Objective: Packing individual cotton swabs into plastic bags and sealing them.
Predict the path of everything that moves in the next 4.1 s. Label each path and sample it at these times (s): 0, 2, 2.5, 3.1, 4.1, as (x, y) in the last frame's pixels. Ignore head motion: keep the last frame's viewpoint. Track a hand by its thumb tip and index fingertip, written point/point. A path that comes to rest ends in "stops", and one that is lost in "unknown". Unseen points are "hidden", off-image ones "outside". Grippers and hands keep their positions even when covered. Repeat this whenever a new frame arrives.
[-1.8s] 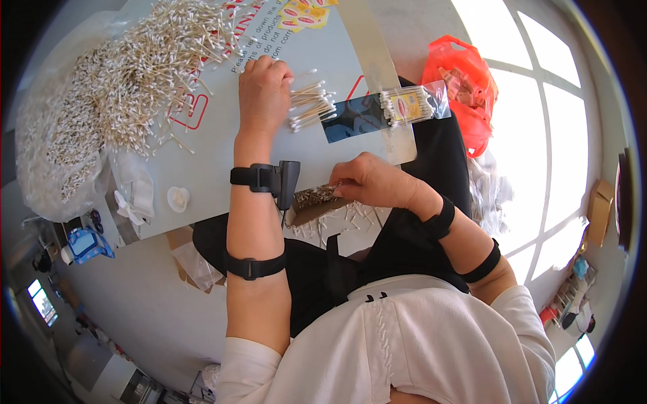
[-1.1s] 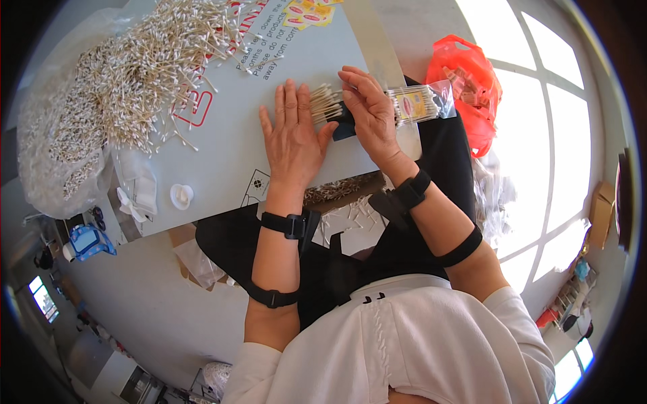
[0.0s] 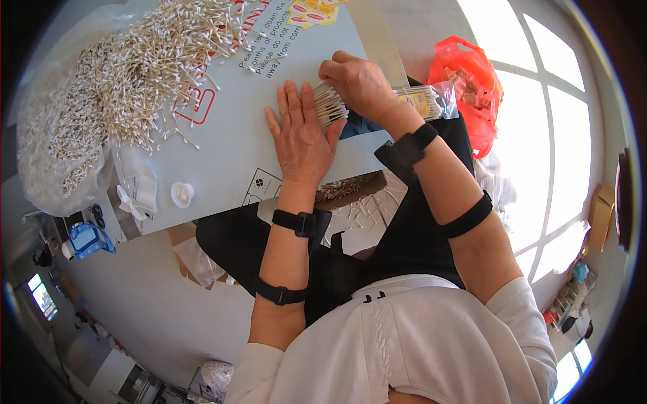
bunch of cotton swabs: (328, 104) (326, 110) (329, 112) (340, 120) (325, 121)
left hand: (341, 119)/(303, 85) (304, 108)/(307, 102) (320, 116)/(308, 90) (342, 146)/(333, 103) (306, 127)/(300, 114)
right hand: (331, 79)/(330, 76) (350, 93)/(350, 89) (348, 97)/(346, 93) (354, 98)/(343, 87) (344, 125)/(343, 118)

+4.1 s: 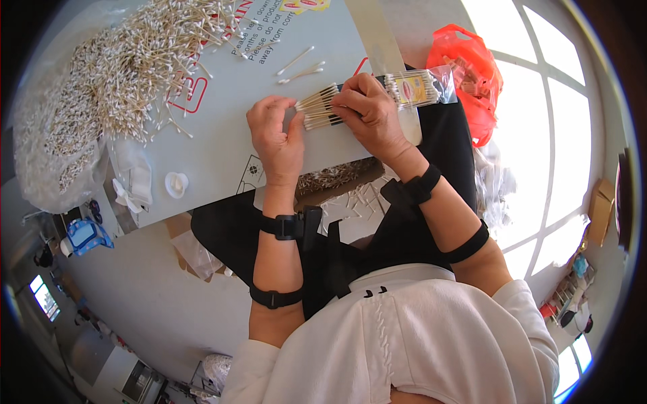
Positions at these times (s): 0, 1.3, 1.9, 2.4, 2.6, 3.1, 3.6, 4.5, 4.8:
left hand: (300, 113)/(294, 100) (309, 119)/(307, 115) (309, 120)/(307, 113) (312, 122)/(309, 117) (311, 122)/(308, 114) (308, 103)/(308, 98) (307, 105)/(309, 97) (280, 106)/(261, 82) (269, 89)/(259, 67)
right hand: (339, 110)/(337, 103) (347, 108)/(349, 102) (342, 104)/(346, 96) (347, 105)/(348, 105) (349, 105)/(348, 107) (347, 103)/(343, 105) (349, 103)/(348, 102) (346, 92)/(345, 68) (348, 77)/(345, 58)

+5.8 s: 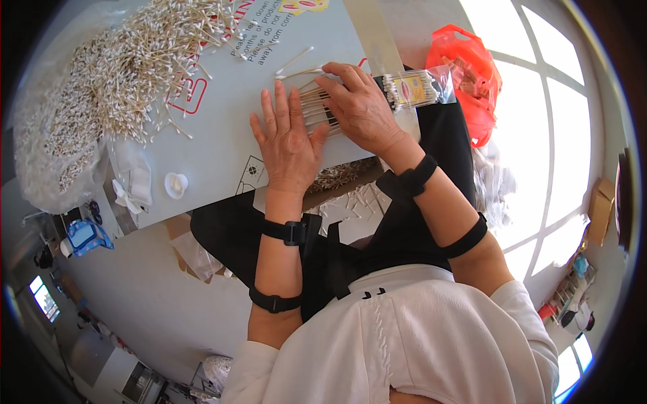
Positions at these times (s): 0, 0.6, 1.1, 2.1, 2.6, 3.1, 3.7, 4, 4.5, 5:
left hand: (327, 121)/(294, 89) (295, 94)/(291, 69) (280, 85)/(278, 76) (295, 146)/(291, 139) (297, 63)/(296, 57) (284, 84)/(279, 68) (274, 93)/(275, 67) (279, 100)/(272, 84) (295, 126)/(289, 111) (288, 127)/(284, 110)
right hand: (332, 101)/(321, 82) (343, 89)/(336, 73) (312, 76)/(313, 71) (360, 113)/(361, 118) (331, 142)/(320, 143) (348, 117)/(341, 108) (338, 75)/(334, 57) (340, 78)/(340, 70) (324, 91)/(328, 90) (331, 85)/(338, 82)

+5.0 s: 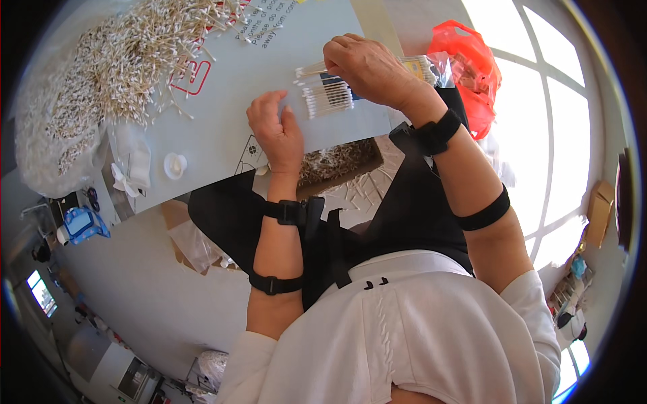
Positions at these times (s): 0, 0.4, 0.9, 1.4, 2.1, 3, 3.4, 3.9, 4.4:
left hand: (289, 110)/(286, 93) (311, 110)/(300, 84) (330, 129)/(325, 124) (326, 128)/(328, 125) (347, 113)/(326, 72) (277, 62)/(272, 45) (275, 64)/(274, 46) (267, 73)/(272, 52) (295, 124)/(273, 100)
right hand: (332, 69)/(339, 66) (362, 86)/(367, 84) (370, 92)/(376, 92) (364, 110)/(364, 107) (368, 81)/(364, 71) (348, 54)/(344, 39) (339, 56)/(334, 43) (341, 54)/(336, 43) (371, 91)/(368, 85)

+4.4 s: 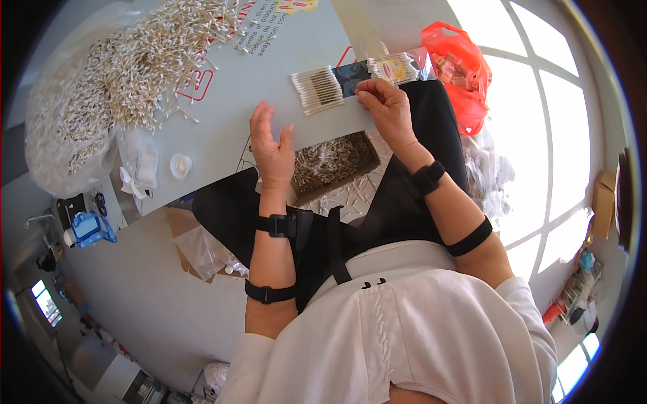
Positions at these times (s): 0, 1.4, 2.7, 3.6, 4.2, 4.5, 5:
bunch of cotton swabs: (317, 90) (321, 86) (323, 88) (323, 89) (325, 90) (329, 95) (329, 94)
left hand: (291, 125)/(271, 104) (339, 119)/(314, 81) stops
right hand: (360, 91)/(357, 86) (348, 99)/(346, 93) (344, 92)/(341, 85) (334, 74)/(331, 71) (329, 73)/(329, 72) (317, 52)/(314, 48) (342, 109)/(328, 80)

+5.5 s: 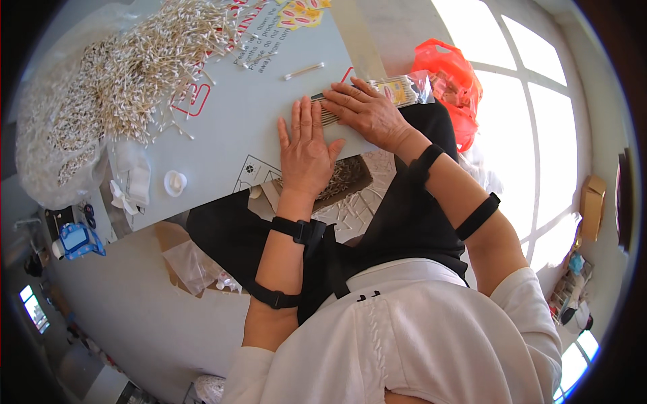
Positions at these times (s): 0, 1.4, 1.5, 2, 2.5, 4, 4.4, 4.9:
bunch of cotton swabs: (328, 110) (358, 101) (363, 98) hidden hidden hidden hidden hidden
clear swab bag with yellow label: (400, 91) (397, 91) (394, 91) (400, 87) (411, 86) (425, 84) (426, 84) (439, 84)
left hand: (339, 139)/(314, 101) (352, 99)/(323, 75) (349, 90)/(328, 70) (372, 84)/(355, 66) (368, 92)/(349, 77) (336, 76)/(340, 83) (344, 71)/(351, 80) (374, 80)/(374, 79)
right hand: (342, 121)/(324, 101) (412, 79)/(413, 60) (402, 76)/(394, 62) (395, 81)/(389, 65) (402, 92)/(402, 76) (399, 78)/(393, 70) (396, 78)/(391, 70) (421, 75)/(413, 67)

